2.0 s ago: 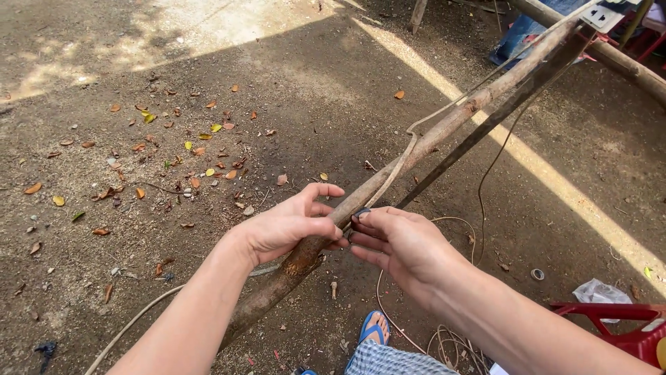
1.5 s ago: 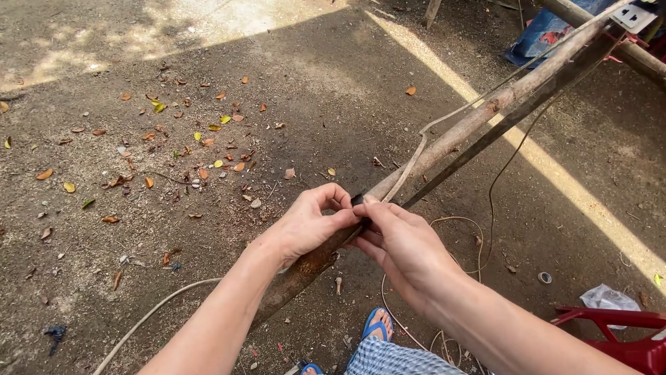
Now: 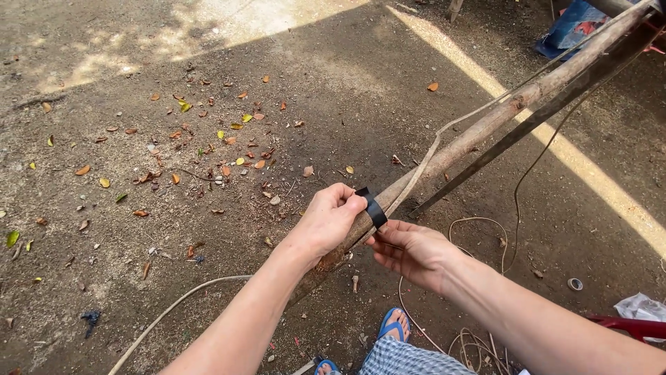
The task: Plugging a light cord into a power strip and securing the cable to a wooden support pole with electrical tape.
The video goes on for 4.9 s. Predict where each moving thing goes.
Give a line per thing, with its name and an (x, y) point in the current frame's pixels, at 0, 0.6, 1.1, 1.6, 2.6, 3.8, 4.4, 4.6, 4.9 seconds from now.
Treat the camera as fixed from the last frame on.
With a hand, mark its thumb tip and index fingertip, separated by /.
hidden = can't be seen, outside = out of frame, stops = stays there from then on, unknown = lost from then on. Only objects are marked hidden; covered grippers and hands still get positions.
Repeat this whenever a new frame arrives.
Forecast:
left hand: (362, 201)/(360, 208) (366, 200)/(365, 210) (361, 208)/(367, 217) (361, 209)/(361, 213) (362, 200)/(362, 205) (374, 222)/(371, 182) (369, 215)/(374, 179) (374, 230)/(356, 174) (365, 224)/(363, 217)
right hand: (380, 232)/(380, 228) (371, 221)/(372, 211) (364, 216)/(360, 203) (362, 211)/(357, 197) (367, 212)/(369, 216) (371, 211)/(351, 208) (371, 207)/(351, 206) (375, 210)/(354, 211) (375, 215)/(357, 214)

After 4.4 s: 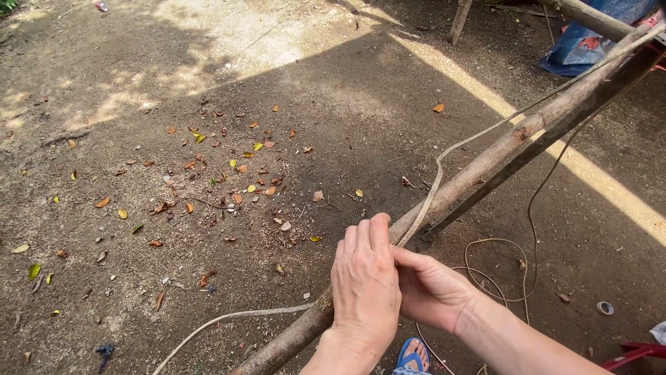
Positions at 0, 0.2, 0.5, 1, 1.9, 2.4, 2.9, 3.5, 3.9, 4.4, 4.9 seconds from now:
left hand: (383, 254)/(387, 217) (389, 266)/(368, 211) (379, 259)/(377, 253) (391, 264)/(375, 246) (381, 269)/(374, 221) (380, 267)/(368, 225) (368, 249)/(363, 247) (365, 239)/(366, 246) (363, 240)/(365, 244) (360, 240)/(365, 247) (366, 242)/(369, 250)
right hand: (385, 244)/(364, 242) (388, 247)/(368, 247) (389, 252)/(371, 251) (411, 232)/(381, 245) (378, 250)/(386, 258) (378, 252)/(381, 252) (377, 250)/(381, 253) (380, 253)/(372, 234) (378, 257)/(375, 246) (378, 255)/(378, 249) (378, 253)/(375, 252)

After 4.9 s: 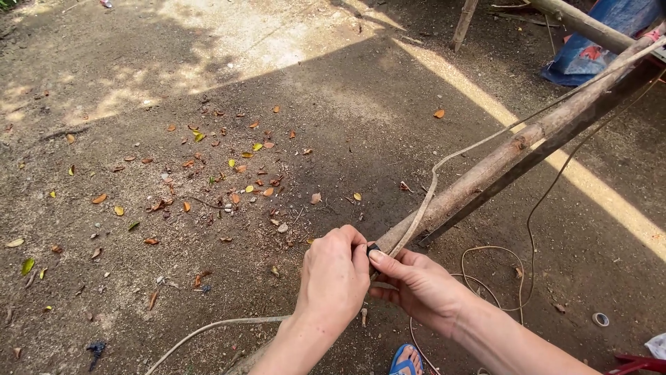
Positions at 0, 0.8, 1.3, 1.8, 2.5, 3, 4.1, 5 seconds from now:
strip of black electrical tape: (371, 251) (375, 251) (372, 253) (375, 263) stops
left hand: (361, 246)/(364, 253) (380, 278)/(372, 261) (383, 280)/(373, 244) stops
right hand: (373, 257)/(370, 255) (373, 256)/(371, 258) (375, 259)/(380, 256) (376, 254)/(371, 249) (375, 257)/(369, 250) (375, 259)/(370, 253) (377, 255)/(368, 235) (369, 264)/(362, 265)

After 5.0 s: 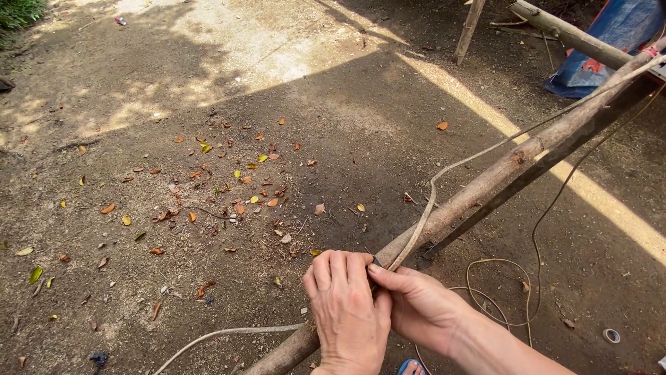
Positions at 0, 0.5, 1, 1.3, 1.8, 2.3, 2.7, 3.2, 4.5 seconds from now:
left hand: (385, 288)/(370, 265) (385, 290)/(372, 262) (385, 292)/(376, 249) (386, 290)/(373, 245) (387, 289)/(367, 239) (387, 290)/(370, 257) (379, 288)/(365, 250) (384, 287)/(361, 247) (369, 273)/(369, 256)
right hand: (368, 272)/(362, 274) (369, 275)/(360, 275) (367, 276)/(363, 272) (369, 270)/(360, 263) (368, 259)/(359, 256) (376, 259)/(370, 262) stops

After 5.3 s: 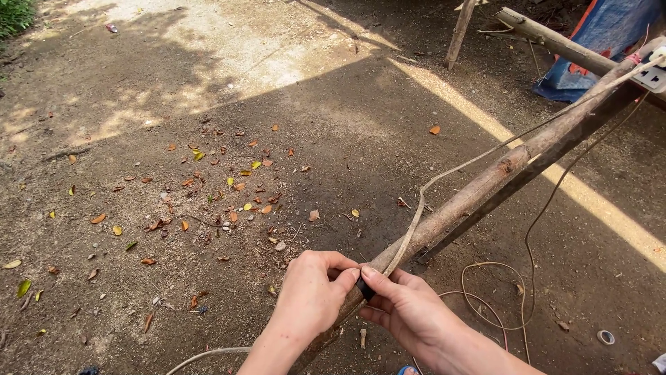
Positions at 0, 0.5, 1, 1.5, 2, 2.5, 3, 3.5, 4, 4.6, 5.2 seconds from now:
left hand: (356, 272)/(361, 273) (355, 269)/(358, 274) (351, 272)/(354, 275) (353, 271)/(357, 270) (352, 273)/(351, 246) (347, 272)/(353, 245) (347, 276)/(351, 252) (349, 274)/(354, 245) (351, 276)/(355, 247) (362, 303)/(367, 266) (372, 311)/(371, 267)

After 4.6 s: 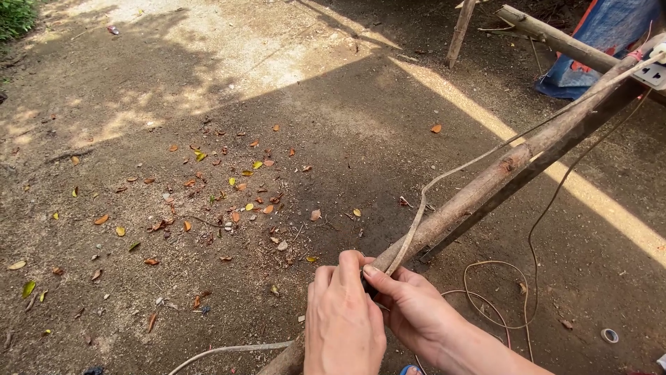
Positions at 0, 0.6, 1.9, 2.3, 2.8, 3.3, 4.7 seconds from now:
left hand: (365, 302)/(369, 265) (374, 310)/(373, 266) (370, 294)/(353, 252) (372, 297)/(361, 260) (373, 299)/(369, 262) (386, 315)/(369, 257) (378, 304)/(362, 267)

